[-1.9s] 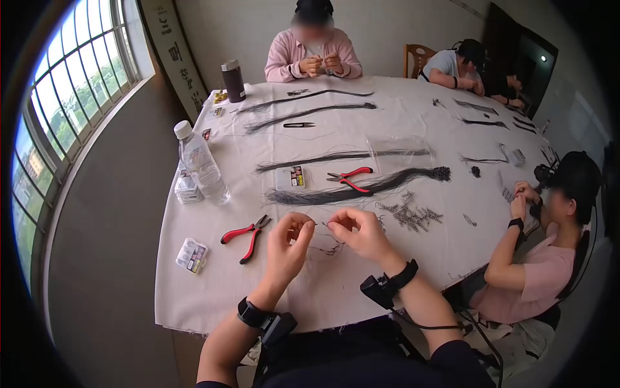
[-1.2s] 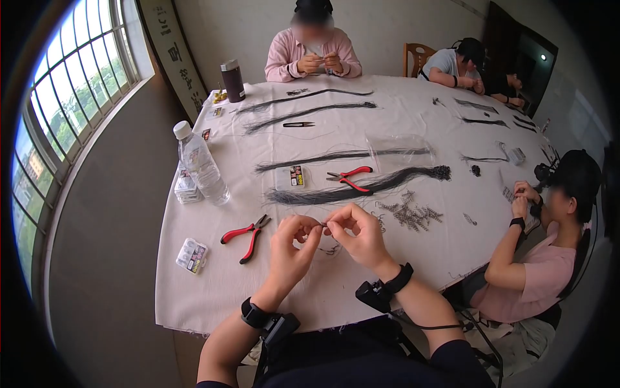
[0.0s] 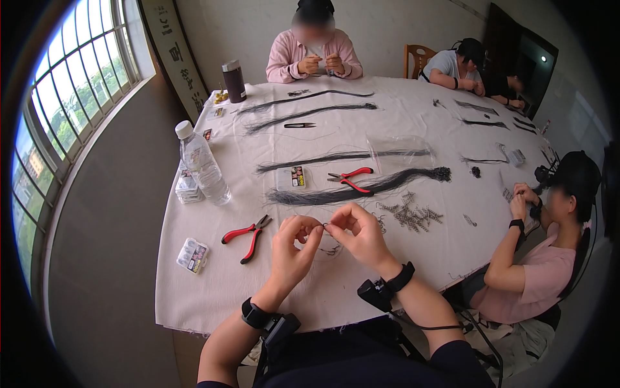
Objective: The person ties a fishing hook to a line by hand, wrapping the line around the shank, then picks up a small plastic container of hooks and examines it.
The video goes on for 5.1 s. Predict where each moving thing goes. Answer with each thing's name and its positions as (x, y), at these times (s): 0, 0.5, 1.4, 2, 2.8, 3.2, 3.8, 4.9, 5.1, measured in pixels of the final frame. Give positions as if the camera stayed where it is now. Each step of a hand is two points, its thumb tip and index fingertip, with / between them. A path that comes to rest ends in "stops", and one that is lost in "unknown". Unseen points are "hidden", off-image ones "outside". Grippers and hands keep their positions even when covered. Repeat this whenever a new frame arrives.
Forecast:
left hand: (320, 229)/(318, 229) (317, 232)/(315, 232) (317, 229)/(315, 229) (313, 225)/(313, 226) (311, 222)/(311, 224) (312, 222)/(313, 222) (307, 219)/(313, 224) (315, 223)/(317, 225) (315, 225)/(314, 225)
right hand: (327, 227)/(333, 223) (328, 231)/(331, 228) (335, 223)/(337, 221) (321, 239)/(320, 227) (330, 224)/(328, 227) (329, 226)/(328, 228) (330, 229)/(329, 224) (333, 228)/(334, 227) (330, 231)/(332, 228)

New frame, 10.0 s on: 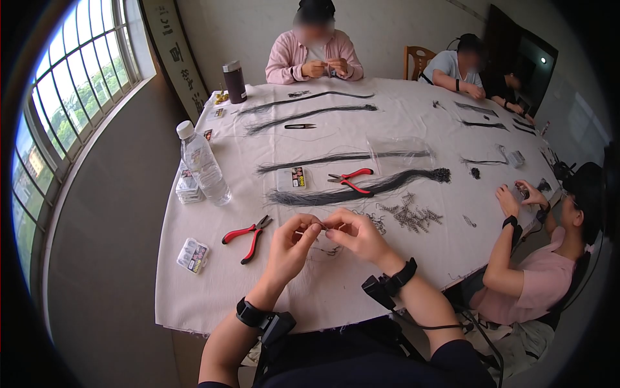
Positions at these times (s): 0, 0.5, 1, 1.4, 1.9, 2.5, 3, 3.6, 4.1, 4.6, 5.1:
thin fishing line with hooks: (325, 230) (329, 226) (334, 222) (332, 227) (330, 233) (331, 235) (329, 235) (327, 237) (328, 237) (328, 235) (338, 231)
small metal fishing hook: (324, 226) (323, 225) (325, 225) (325, 230) (328, 230) (330, 232) (328, 234) (326, 235) (326, 234) (328, 235) (335, 236)
left hand: (317, 225)/(319, 226) (318, 226)/(320, 226) (320, 227)/(323, 225) (319, 230)/(320, 232) (323, 232)/(324, 233) (325, 236)/(325, 231) (324, 239)/(322, 234) (320, 238)/(317, 234) (323, 238)/(320, 234) (320, 237)/(317, 234) (332, 242)/(334, 234)
right hand: (327, 235)/(320, 226) (334, 226)/(333, 225) (342, 219)/(342, 217) (336, 223)/(337, 218) (335, 233)/(337, 228) (336, 235)/(336, 230) (335, 236)/(335, 230) (333, 236)/(334, 231) (332, 236)/(334, 232) (335, 233)/(335, 229) (342, 225)/(342, 223)

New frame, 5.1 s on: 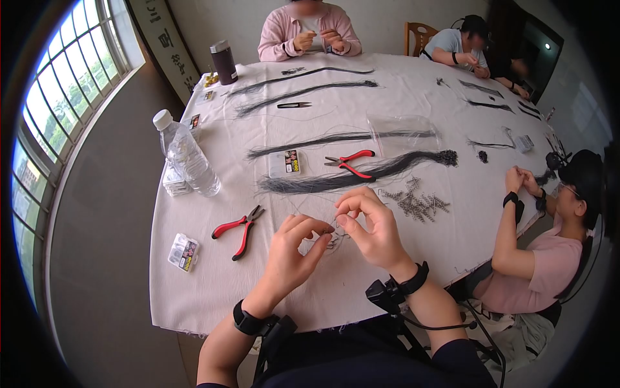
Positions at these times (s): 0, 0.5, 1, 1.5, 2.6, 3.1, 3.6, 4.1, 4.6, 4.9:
thin fishing line with hooks: (335, 227) (335, 222) (329, 227) (325, 226) (347, 229) (345, 228) (336, 235) (327, 237) (325, 241) (325, 242)
left hand: (329, 239)/(330, 230) (325, 236)/(322, 227) (322, 231)/(325, 222) (324, 234)/(320, 224) (314, 228)/(308, 211) (314, 228)/(306, 208) (301, 222)/(300, 207) (288, 216)/(291, 204) (287, 215)/(290, 202) (281, 211)/(282, 199)
right hand: (339, 221)/(339, 218) (344, 213)/(345, 212) (336, 220)/(334, 218) (333, 226)/(328, 217) (464, 162)/(465, 162) (470, 196)/(471, 194) (381, 219)/(379, 212) (332, 226)/(335, 222) (330, 231)/(335, 228) (331, 233)/(336, 228)

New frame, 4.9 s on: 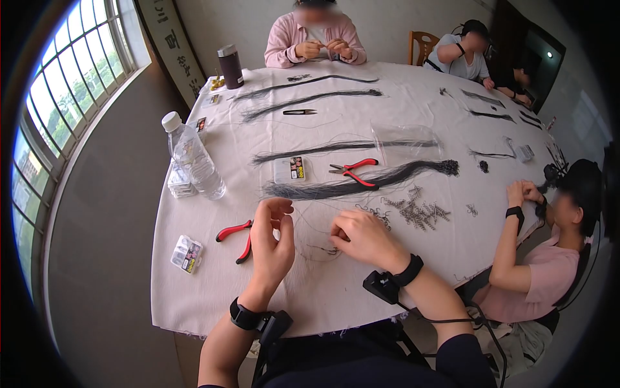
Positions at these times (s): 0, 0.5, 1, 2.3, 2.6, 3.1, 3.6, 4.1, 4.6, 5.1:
thin fishing line with hooks: (328, 247) (314, 248) (332, 239) (335, 232) (316, 236) (311, 244) (311, 245) (313, 243) (311, 244) (326, 238)
left hand: (287, 216)/(288, 205) (290, 218)/(291, 206) (295, 222)/(296, 211) (319, 228)/(322, 217) (301, 216)/(305, 209) (283, 207)/(284, 201) (291, 210)/(289, 204) (296, 214)/(295, 208) stops
right hand: (335, 239)/(339, 234) (319, 250)/(317, 243) (414, 179)/(416, 179) (349, 213)/(349, 205) (312, 215)/(316, 209) (321, 255)/(321, 250) (320, 250)/(321, 246) (321, 240)/(323, 234) (320, 246)/(322, 239) (326, 226)/(328, 224)

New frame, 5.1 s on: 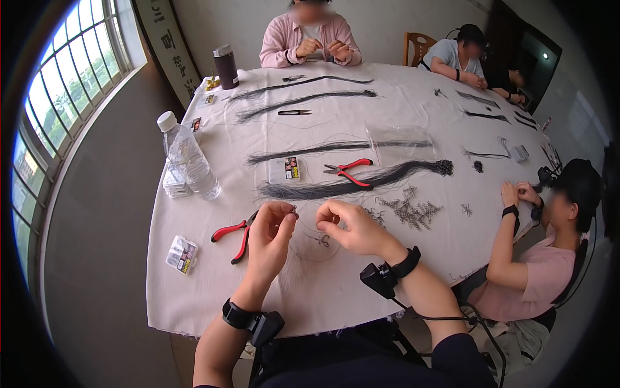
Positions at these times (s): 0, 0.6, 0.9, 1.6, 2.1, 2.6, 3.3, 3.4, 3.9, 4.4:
left hand: (292, 215)/(291, 209) (295, 217)/(293, 211) (296, 217)/(294, 211) (299, 219)/(301, 211) (307, 226)/(305, 219) (311, 231)/(311, 225) stops
right hand: (321, 226)/(323, 224) (327, 231)/(324, 229) (324, 222)/(322, 220) (323, 219)/(317, 212) (317, 232)/(322, 214) (318, 225)/(315, 220) (316, 222)/(315, 220) (316, 224)/(313, 222) (318, 225)/(315, 222) (320, 225)/(320, 221)

